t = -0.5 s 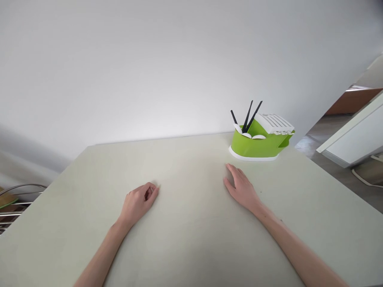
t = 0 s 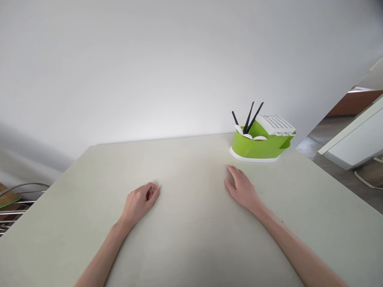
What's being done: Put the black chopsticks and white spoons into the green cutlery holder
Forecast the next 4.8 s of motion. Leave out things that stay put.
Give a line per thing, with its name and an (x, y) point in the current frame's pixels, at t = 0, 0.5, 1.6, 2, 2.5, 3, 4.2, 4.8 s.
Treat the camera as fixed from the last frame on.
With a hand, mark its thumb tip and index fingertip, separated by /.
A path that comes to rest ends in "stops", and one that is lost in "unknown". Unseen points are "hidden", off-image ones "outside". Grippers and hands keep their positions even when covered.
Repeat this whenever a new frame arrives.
green and white cutlery holder: (262, 142) (262, 142) (262, 142) (262, 142) (261, 144) (240, 151) (200, 171) (203, 170)
left hand: (159, 188)/(155, 195) (159, 188)/(155, 195) (159, 189)/(155, 195) (158, 188)/(155, 195) (159, 189)/(155, 196) (159, 188)/(155, 196) (157, 186)/(153, 193) (152, 126)/(157, 134)
right hand: (227, 179)/(227, 166) (226, 179)/(223, 169) (239, 173)/(251, 156) (267, 156)/(283, 142) (264, 164)/(276, 147) (245, 173)/(256, 154) (218, 196)/(219, 173) (213, 205)/(208, 207)

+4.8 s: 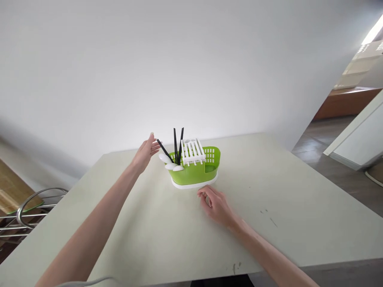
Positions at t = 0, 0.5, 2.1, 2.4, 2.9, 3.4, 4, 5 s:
bunch of black chopsticks: (177, 152) (178, 149) hidden (104, 204) (126, 186) (114, 207) (112, 210) (109, 216)
left hand: (153, 134)/(158, 140) (188, 130)/(178, 131) unknown

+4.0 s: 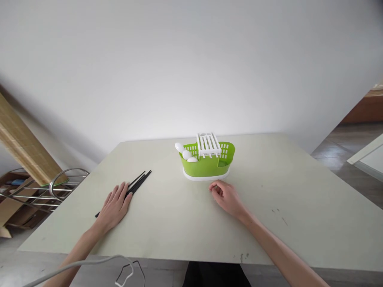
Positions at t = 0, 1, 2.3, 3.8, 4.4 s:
left hand: (130, 196)/(127, 185) (193, 160)/(193, 155) (188, 152)/(190, 152) (191, 144)/(192, 149) (190, 142)/(190, 145)

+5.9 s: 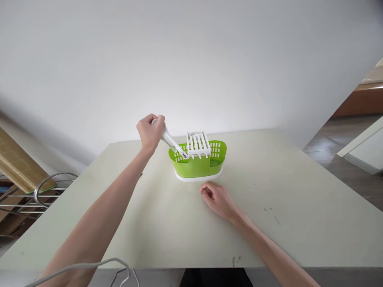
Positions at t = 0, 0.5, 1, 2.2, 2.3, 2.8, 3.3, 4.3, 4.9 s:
green and white cutlery holder: (198, 160) (198, 160) (198, 160) (198, 160) (198, 160) (198, 160) (199, 160) (154, 149) (154, 149)
bunch of white spoons: (169, 140) (147, 133) (135, 157) (148, 186) (148, 186) (142, 190) stops
left hand: (160, 118)/(161, 127) (132, 114)/(130, 123) (133, 135)/(129, 142) (156, 172)/(151, 178) (157, 171)/(152, 176) (151, 150)/(147, 151) (213, 151)/(210, 138) (176, 161)/(182, 155) (193, 184)/(199, 184)
right hand: (205, 192)/(202, 195) (205, 192)/(202, 195) (206, 193)/(202, 197) (233, 192)/(231, 194) stops

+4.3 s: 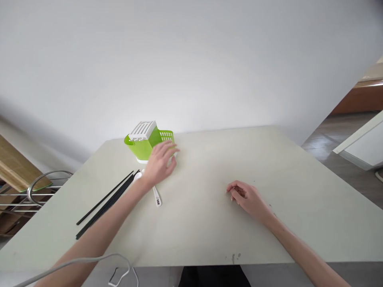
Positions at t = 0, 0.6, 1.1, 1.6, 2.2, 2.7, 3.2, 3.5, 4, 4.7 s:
bunch of black chopsticks: (108, 204) (108, 204) (108, 204) (108, 204) (108, 204) (109, 203) (108, 202) (107, 199) (102, 196) (133, 188)
left hand: (174, 159)/(181, 153) (192, 182)/(197, 182) (181, 181)/(186, 182) (181, 183)/(182, 187) (186, 188)/(186, 196) (120, 191)/(119, 185) (100, 216)/(100, 210) (99, 217)/(103, 207) (102, 207)/(101, 202) (117, 201)/(127, 191)
right hand: (231, 190)/(228, 195) (232, 190)/(230, 195) (233, 190)/(230, 195) (233, 191)/(231, 194) (233, 191)/(231, 193) (234, 196)/(231, 197) (253, 213)/(250, 214) stops

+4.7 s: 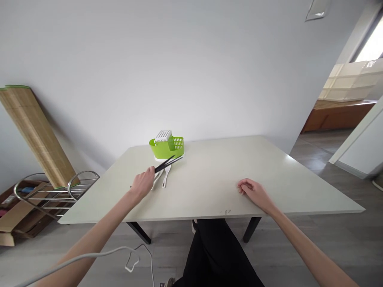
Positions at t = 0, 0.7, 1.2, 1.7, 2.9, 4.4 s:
bunch of black chopsticks: (157, 170) (192, 181) (193, 186) stops
bunch of white spoons: (160, 177) (160, 177) (160, 177) (162, 176) (162, 177) (187, 170)
left hand: (148, 176)/(153, 173) (194, 185)/(189, 183) (191, 181)/(185, 179) (169, 182)/(156, 173) (166, 185)/(166, 178) (185, 174)/(182, 177)
right hand: (240, 185)/(239, 188) (242, 186)/(240, 187) (243, 186)/(241, 187) (242, 187)/(241, 188) (243, 188)/(240, 189) (216, 183)/(216, 181)

